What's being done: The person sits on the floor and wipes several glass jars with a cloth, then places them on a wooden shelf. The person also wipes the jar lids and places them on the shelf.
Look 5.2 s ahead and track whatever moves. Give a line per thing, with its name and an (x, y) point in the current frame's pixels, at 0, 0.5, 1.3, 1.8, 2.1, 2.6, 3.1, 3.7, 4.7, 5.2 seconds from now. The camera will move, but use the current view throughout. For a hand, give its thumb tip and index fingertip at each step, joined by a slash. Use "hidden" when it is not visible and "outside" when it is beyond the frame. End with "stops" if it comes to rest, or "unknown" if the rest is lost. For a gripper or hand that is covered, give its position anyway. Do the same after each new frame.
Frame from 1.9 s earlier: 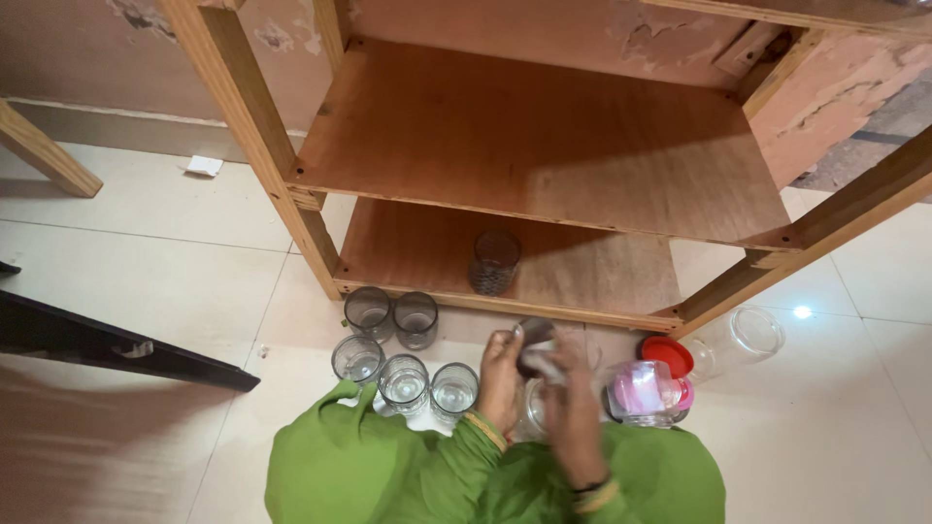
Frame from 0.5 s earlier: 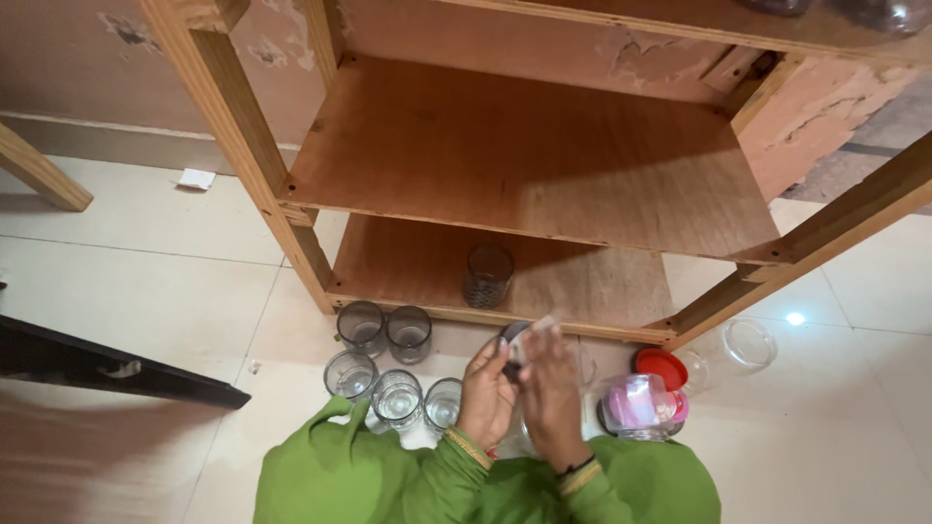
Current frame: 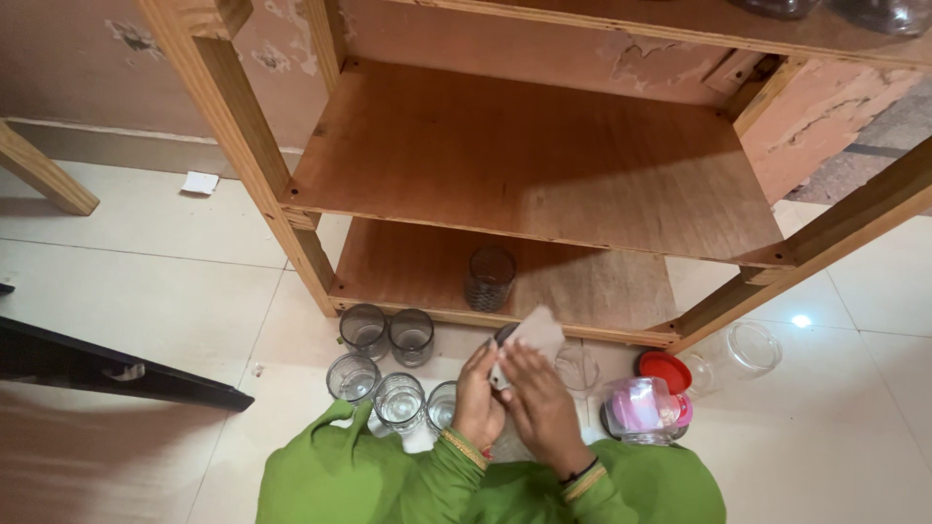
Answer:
white wiping cloth: (533, 336) (545, 337) (565, 353) (568, 356) (540, 377) (538, 374) (537, 379) (561, 371) (572, 364) (529, 387)
dark round jar lid: (507, 346) (522, 361) (531, 354) (533, 361) (512, 381) (510, 378) (509, 380) (526, 374) (538, 378) (513, 384)
left hand: (492, 347)/(507, 339) (505, 345)/(522, 336) (530, 362)/(532, 338) (531, 361)/(534, 352) (517, 369)/(519, 369) (514, 367)/(517, 364) (517, 365)/(518, 364) (533, 357)/(535, 351) (533, 374)/(540, 359) (499, 345)/(529, 346)
right hand: (505, 389)/(507, 350) (534, 373)/(529, 333) (554, 357)/(565, 330) (555, 365)/(568, 334) (548, 395)/(537, 348) (546, 394)/(532, 346) (539, 393)/(532, 349) (547, 380)/(556, 344) (568, 387)/(579, 347) (550, 413)/(538, 373)

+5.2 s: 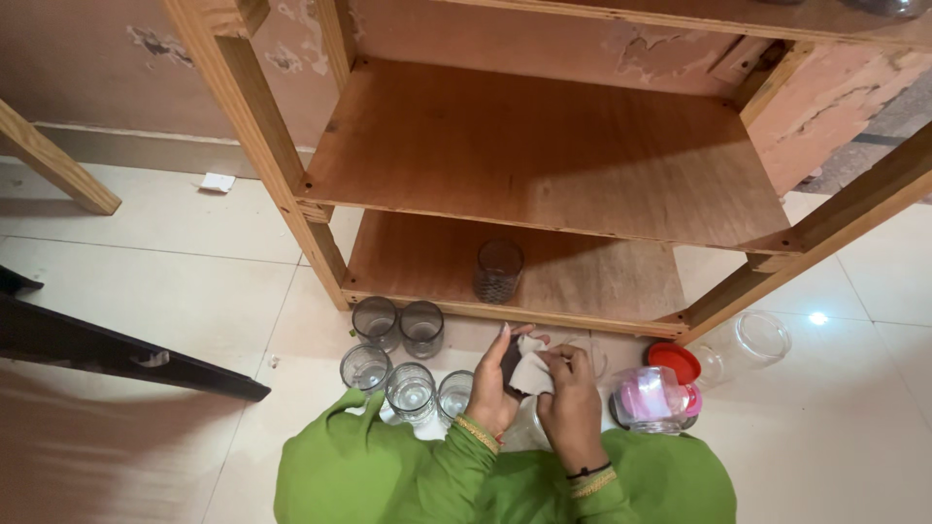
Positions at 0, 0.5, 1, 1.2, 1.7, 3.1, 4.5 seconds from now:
white wiping cloth: (532, 370) (516, 383) (619, 357) (627, 304) (596, 302) stops
dark round jar lid: (515, 367) (516, 361) (510, 346) (511, 346) (524, 351) (589, 335) (548, 371)
smoky textured jar: (498, 272) (498, 272) (498, 272) (498, 272) (498, 272) (516, 280) (519, 368)
left hand: (502, 329)/(531, 331) (500, 330)/(530, 334) (504, 337)/(504, 321) (505, 343)/(494, 323) (519, 363)/(511, 321) (505, 282)/(503, 270) (521, 401)/(527, 335)
right hand: (552, 394)/(540, 356) (540, 409)/(526, 368) (619, 346)/(611, 333) (620, 308)/(622, 297) (540, 358)/(555, 323) (595, 338)/(594, 321) (540, 408)/(551, 341)

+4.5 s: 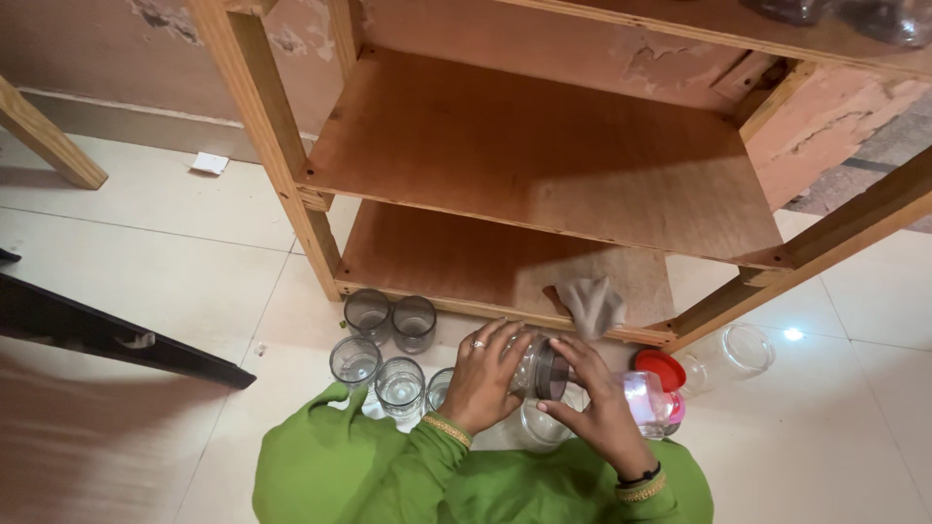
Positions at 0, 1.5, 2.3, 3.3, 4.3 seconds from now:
dark round jar lid: (550, 370) (553, 380) (552, 361) (550, 364) (535, 326)
left hand: (520, 399)/(531, 333) (526, 407)/(532, 337) (548, 414)/(535, 333) (546, 414)/(532, 334) (527, 382)/(512, 325)
right hand: (540, 406)/(555, 340) (538, 408)/(545, 350) (536, 389)/(568, 320) (531, 392)/(550, 352) (516, 401)/(548, 344)

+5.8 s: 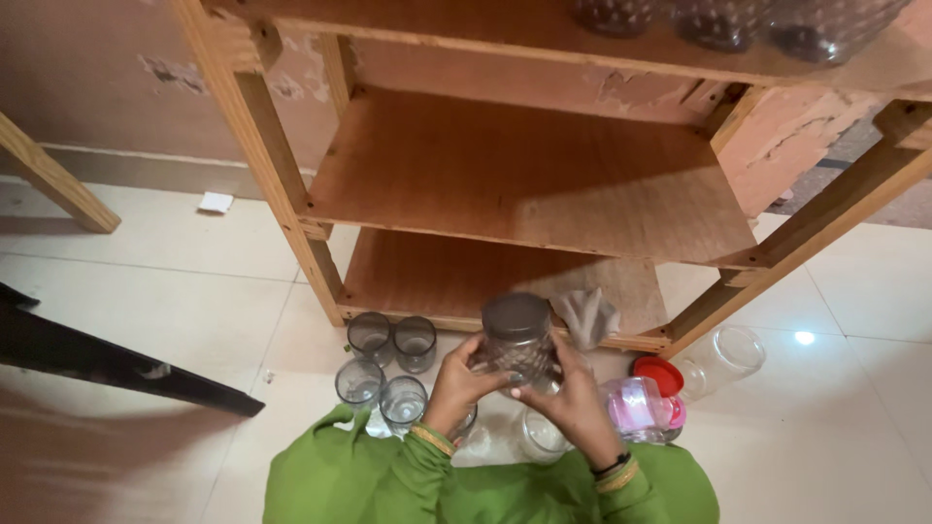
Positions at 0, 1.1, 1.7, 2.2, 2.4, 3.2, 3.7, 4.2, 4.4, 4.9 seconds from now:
white wiping cloth: (588, 316) (588, 316) (588, 316) (588, 316) (588, 316) (585, 311) (515, 354) (537, 376) (510, 380) (526, 375)
smoky textured jar: (517, 351) outside outside (524, 12) (524, 12) hidden hidden hidden hidden hidden
smoky textured jar: (460, 421) (460, 421) (460, 421) (460, 421) (460, 421) (471, 378) (500, 366) (512, 390) (495, 398) (510, 389)
left hand: (514, 375)/(503, 335) outside outside unknown
right hand: (514, 392)/(545, 323) (540, 23)/outside (532, 27)/(543, 29) (534, 56)/(537, 42) (524, 105)/(528, 59) (558, 352)/(563, 327) (530, 371)/(537, 345) (501, 413)/(527, 356) (482, 433)/(512, 364) (491, 425)/(531, 359)

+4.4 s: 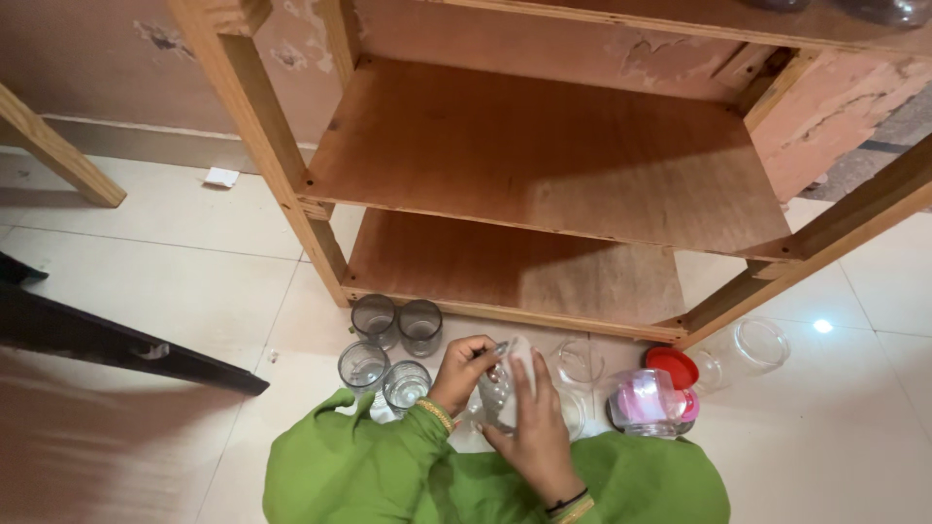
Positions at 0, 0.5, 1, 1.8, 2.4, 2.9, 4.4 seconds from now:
white wiping cloth: (518, 371) (535, 367) (537, 374) (546, 380) (544, 381) (539, 369) hidden
smoky textured jar: (502, 390) (518, 382) (515, 380) (523, 391) (524, 391) (514, 382) (553, 382)
left hand: (501, 352)/(503, 360) (523, 367)/(512, 371) (510, 351)/(509, 356) (524, 382)/(525, 386) (528, 383)/(531, 384) (517, 368)/(517, 370) (578, 411)/(529, 347)
right hand: (488, 425)/(521, 355) (498, 418)/(542, 349) (501, 417)/(533, 356) (512, 417)/(543, 357) (505, 417)/(549, 353) (494, 423)/(545, 358) (600, 388)/(577, 373)

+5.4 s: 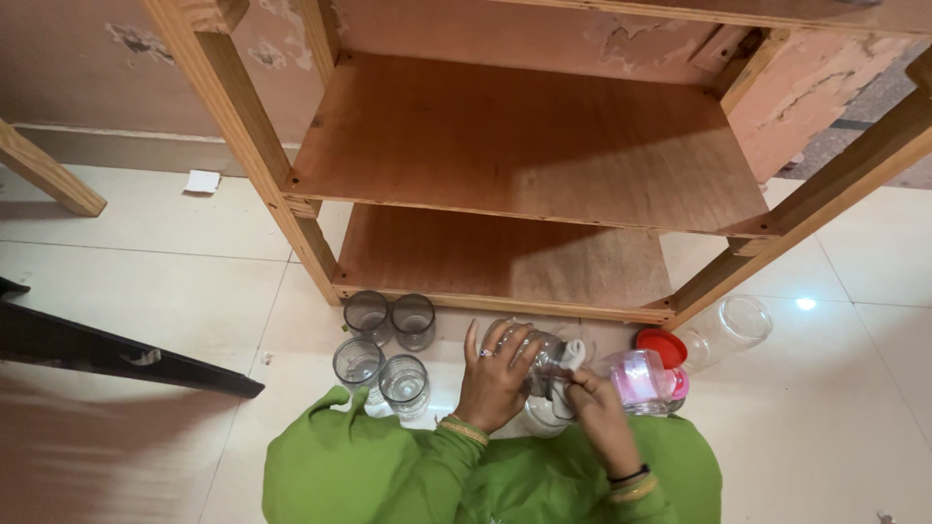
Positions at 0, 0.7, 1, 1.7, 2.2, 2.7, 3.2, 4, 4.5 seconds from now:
white wiping cloth: (569, 367) (525, 348) (521, 355) (523, 365) (525, 366) hidden hidden (551, 365) (584, 356)
smoky textured jar: (524, 357) (527, 353) (520, 359) (522, 366) (523, 366) (547, 372) (551, 376) (529, 352) (509, 348)
left hand: (523, 382)/(538, 340) (518, 358)/(505, 316) (516, 356)/(499, 323) (511, 349)/(507, 324) (512, 347)/(505, 324) (544, 392)/(565, 374) (547, 398)/(570, 385) (533, 382)/(530, 325) (509, 346)/(497, 322)
right hand: (563, 388)/(548, 377) (535, 358)/(530, 335) (509, 371)/(502, 351) (507, 388)/(502, 355) (513, 384)/(510, 350) (553, 391)/(547, 369) (552, 396)/(548, 367) (565, 403)/(557, 382) (579, 393)/(597, 350)

